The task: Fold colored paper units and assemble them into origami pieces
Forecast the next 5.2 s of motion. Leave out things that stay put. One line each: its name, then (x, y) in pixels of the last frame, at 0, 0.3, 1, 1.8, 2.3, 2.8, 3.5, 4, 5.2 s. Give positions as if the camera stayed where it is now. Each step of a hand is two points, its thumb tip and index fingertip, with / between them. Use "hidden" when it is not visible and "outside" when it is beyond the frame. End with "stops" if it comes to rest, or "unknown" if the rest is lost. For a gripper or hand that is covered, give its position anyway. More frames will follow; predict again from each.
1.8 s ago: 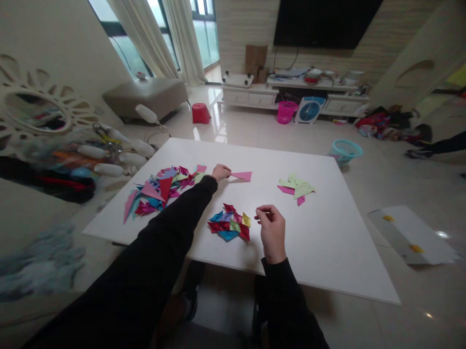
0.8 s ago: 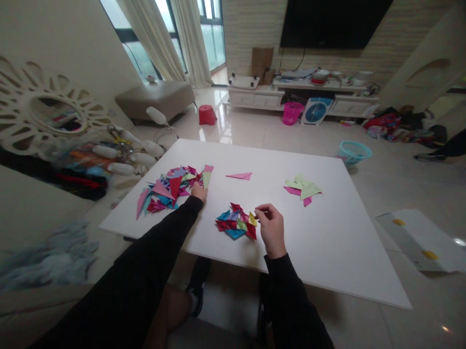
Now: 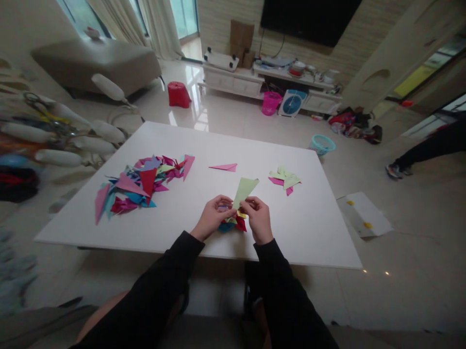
light green folded paper plane: (244, 190) (241, 191) (225, 187) (225, 190) (227, 190) (229, 191) (227, 190) stops
left hand: (238, 211)/(232, 204) (237, 213)/(234, 203) (229, 209)/(229, 203) (229, 210)/(226, 202) (228, 208)/(224, 198) (229, 208)/(227, 202) (230, 209)/(227, 202) (231, 210)/(231, 202) (230, 208)/(227, 204)
right hand: (240, 201)/(241, 200) (236, 201)/(238, 204) (226, 201)/(231, 200) (227, 203)/(234, 203) (229, 203)/(238, 206) (228, 203)/(235, 207) (231, 200)/(233, 202) stops

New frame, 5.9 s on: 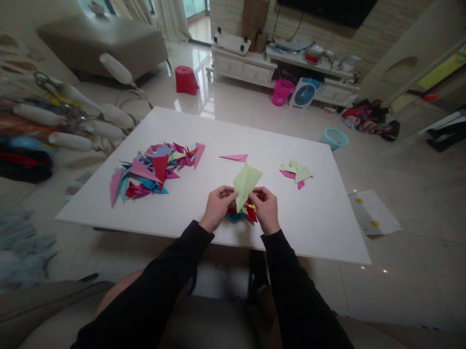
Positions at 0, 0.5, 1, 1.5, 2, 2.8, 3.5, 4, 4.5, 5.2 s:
light green folded paper plane: (246, 183) (244, 184) (242, 184) (244, 183) (245, 182) (251, 182) (256, 180) (256, 181) (255, 185) (245, 160)
left hand: (241, 193)/(237, 193) (239, 191)/(233, 193) (241, 192)/(236, 193) (247, 200)/(241, 193) (241, 196)/(236, 188) (246, 200)/(243, 194) (245, 200)/(244, 198) (243, 197)/(237, 192) (234, 200)/(233, 193) (204, 181)/(207, 178)
right hand: (248, 192)/(250, 194) (247, 193)/(249, 194) (245, 191)/(247, 192) (245, 192)/(246, 194) (251, 190)/(251, 196) (246, 194)/(256, 187) (249, 190)/(252, 192) (244, 192)/(248, 193) (250, 189)/(254, 192) (247, 156)/(255, 159)

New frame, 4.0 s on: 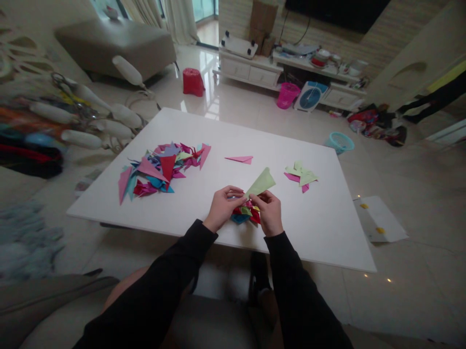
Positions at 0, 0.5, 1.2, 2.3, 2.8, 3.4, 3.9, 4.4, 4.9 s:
light green folded paper plane: (261, 183) (260, 187) (250, 161) (241, 159) stops
red folded paper plane: (167, 167) (167, 167) (167, 167) (167, 167) (158, 167) (220, 157) (261, 191) (263, 184) (269, 175)
left hand: (249, 199)/(243, 193) (240, 202)/(239, 194) (211, 181)/(214, 178) (201, 170)/(204, 166) (193, 168)/(195, 163) (192, 166)/(194, 163) (250, 204)/(250, 199) (259, 206)/(258, 195) (269, 205)/(266, 193)
right hand: (250, 194)/(254, 195) (256, 191)/(259, 193) (253, 158)/(261, 161) unknown

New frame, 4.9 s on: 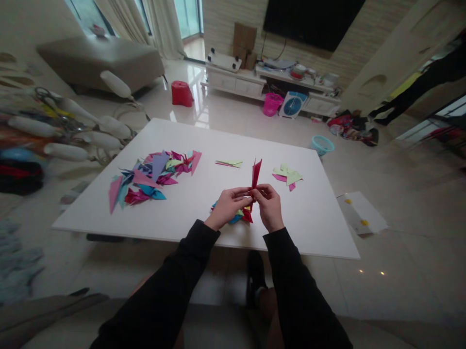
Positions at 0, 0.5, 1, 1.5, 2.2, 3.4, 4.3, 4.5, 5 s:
left hand: (256, 200)/(253, 191) (246, 188)/(243, 187) (245, 189)/(241, 186) (246, 191)/(242, 189) (250, 194)/(247, 188) (249, 191)/(247, 186) (247, 190)/(244, 185) (248, 191)/(243, 188) (253, 193)/(249, 189)

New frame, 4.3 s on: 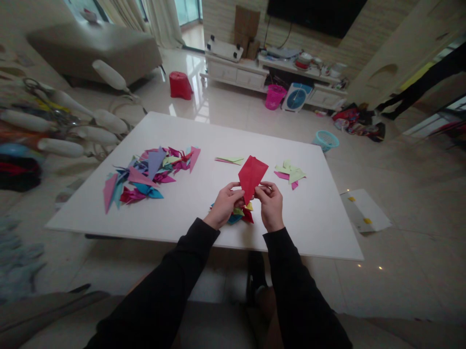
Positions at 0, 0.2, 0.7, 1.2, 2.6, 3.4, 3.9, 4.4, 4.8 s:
red folded paper plane: (251, 176) (251, 177) (253, 175) (252, 176) (265, 188) (267, 177) (248, 162) (235, 160) (234, 159)
left hand: (248, 191)/(244, 185) (249, 192)/(243, 188) (254, 195)/(250, 190) (252, 194)/(248, 188) (245, 199)/(244, 197) (228, 170)/(226, 168) (237, 162)/(234, 163) (229, 156)/(227, 154) (228, 167)/(229, 159)
right hand: (256, 187)/(261, 184) (255, 187)/(259, 185) (250, 188)/(255, 188) (252, 187)/(255, 186) (261, 186)/(264, 187) (267, 180)/(270, 186) (267, 182)/(271, 185) (261, 185)/(264, 186) (258, 186)/(261, 187)

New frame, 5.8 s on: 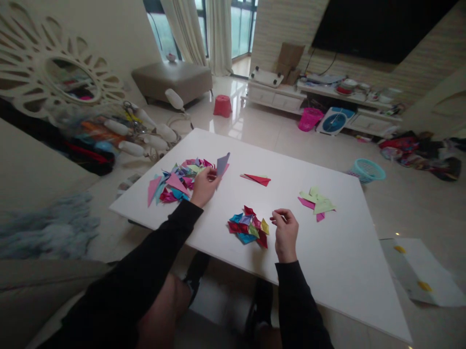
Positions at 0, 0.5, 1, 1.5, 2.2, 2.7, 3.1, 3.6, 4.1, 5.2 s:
purple folded paper plane: (222, 165) (268, 202) (269, 205) (271, 206) (272, 204) (269, 209) stops
left hand: (222, 178)/(218, 177) (265, 218)/(261, 218) (267, 227)/(260, 218) (269, 225)/(261, 216) (269, 222)/(264, 218) (266, 217)/(265, 218) (264, 216)/(263, 218) stops
right hand: (273, 212)/(275, 213) (264, 212)/(266, 213) (265, 215)/(268, 215) (268, 213)/(270, 214) (266, 214)/(270, 215) stops

